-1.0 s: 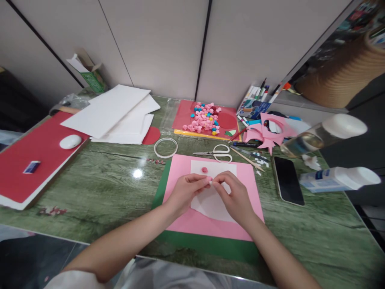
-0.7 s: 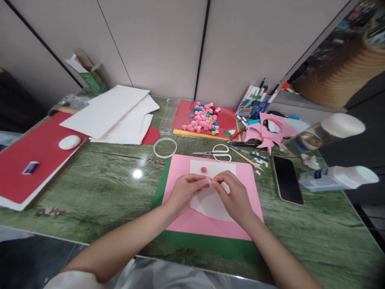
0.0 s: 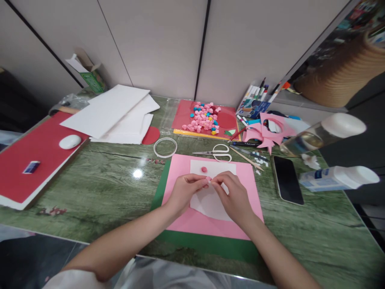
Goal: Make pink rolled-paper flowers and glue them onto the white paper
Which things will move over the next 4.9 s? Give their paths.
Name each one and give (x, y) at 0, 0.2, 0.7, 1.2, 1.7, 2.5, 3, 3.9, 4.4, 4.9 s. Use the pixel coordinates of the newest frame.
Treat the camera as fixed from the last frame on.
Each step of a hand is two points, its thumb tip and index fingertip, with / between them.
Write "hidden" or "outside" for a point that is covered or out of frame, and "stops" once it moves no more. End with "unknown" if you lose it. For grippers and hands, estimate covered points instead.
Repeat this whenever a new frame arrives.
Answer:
pink rolled-paper flower: (208, 181) (208, 181) (208, 180) (208, 180) (207, 180) (208, 180) (207, 180) (205, 177) (214, 190) (210, 186)
left hand: (209, 181)/(209, 180) (209, 181)/(208, 180) (208, 181)/(209, 179) (211, 185)/(209, 179) (210, 182)/(208, 179) (211, 184)/(209, 180) (208, 181)/(207, 178) (208, 180)/(206, 177) (214, 192)/(215, 189) (211, 188)/(212, 186)
right hand: (215, 183)/(214, 186) (215, 183)/(214, 186) (214, 183)/(214, 185) (214, 184)/(214, 185) (213, 186)/(211, 186) (215, 185)/(215, 186) (214, 185)/(211, 186) (215, 184)/(212, 169) (213, 185)/(208, 185) (211, 186)/(208, 185)

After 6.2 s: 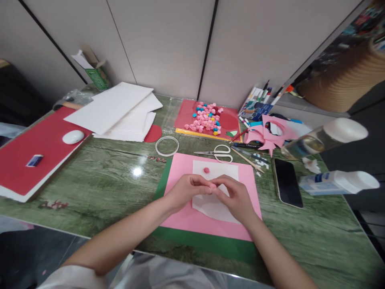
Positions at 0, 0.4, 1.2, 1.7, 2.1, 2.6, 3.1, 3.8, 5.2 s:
pink rolled-paper flower: (212, 187) (212, 185) (211, 184) (210, 190) (209, 196) (211, 185) (206, 180) (206, 185) (210, 184)
left hand: (213, 191)/(213, 187) (212, 187)/(211, 185) (212, 185)/(212, 184) (214, 193)/(211, 192) (213, 200)/(210, 196) (214, 188)/(214, 185) (209, 180)/(209, 174) (209, 187)/(209, 181) (210, 180)/(210, 180)
right hand: (212, 188)/(210, 187) (212, 185)/(210, 184) (212, 186)/(216, 188) (214, 186)/(215, 187) (216, 185)/(217, 186) (218, 183)/(218, 184) (216, 184)/(217, 186) (216, 185)/(216, 186) (213, 188)/(210, 184)

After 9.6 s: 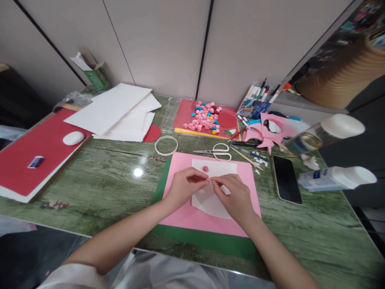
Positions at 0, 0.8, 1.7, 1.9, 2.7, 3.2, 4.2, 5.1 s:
right hand: (215, 183)/(211, 181) (214, 183)/(211, 181) (215, 183)/(211, 181) (215, 183)/(210, 181) (215, 183)/(211, 182) (215, 184)/(212, 183) (216, 184)/(215, 186) (216, 188)/(215, 191)

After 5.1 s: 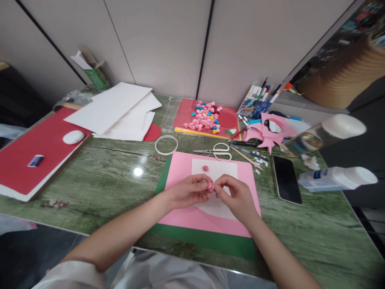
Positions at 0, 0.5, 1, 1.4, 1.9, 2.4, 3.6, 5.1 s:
pink rolled-paper flower: (210, 186) (209, 189) (204, 178) (200, 171) (196, 165) (197, 166) (207, 183) (205, 165)
left hand: (208, 185)/(209, 185) (207, 188)/(209, 187) (203, 179)/(203, 179) (199, 172)/(198, 170) (195, 166)/(195, 166) (197, 166)/(197, 165) (209, 184)/(208, 179) (193, 174)/(204, 163)
right hand: (216, 187)/(215, 191) (216, 189)/(215, 193) (256, 161)/(255, 162) (263, 163)/(262, 162) (263, 164)/(262, 162) (265, 160)/(261, 156) (215, 185)/(213, 186) (204, 161)/(209, 164)

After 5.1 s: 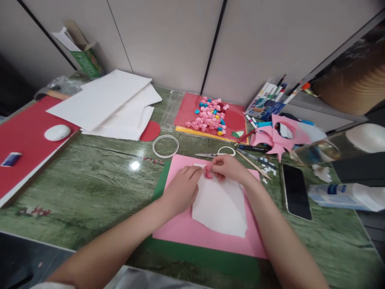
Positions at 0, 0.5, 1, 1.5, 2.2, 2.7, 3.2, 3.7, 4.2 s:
thin white tape roll: (165, 146) (165, 146) (165, 146) (165, 146) (165, 146) (165, 146) (168, 146) (204, 172) (203, 171)
left hand: (195, 183)/(208, 172) (195, 185)/(207, 171) (194, 185)/(206, 171) (195, 184)/(207, 171) (203, 187)/(209, 172) (204, 187)/(210, 172) (175, 158)/(176, 156) (212, 193)/(215, 182) (212, 196)/(218, 185)
right hand: (208, 169)/(213, 172) (213, 171)/(212, 173) (213, 172)/(212, 174) (212, 172)/(212, 174) (218, 154)/(217, 164) (232, 174)/(228, 180) (229, 173)/(226, 180) (222, 193)/(220, 179) (227, 195)/(224, 196)

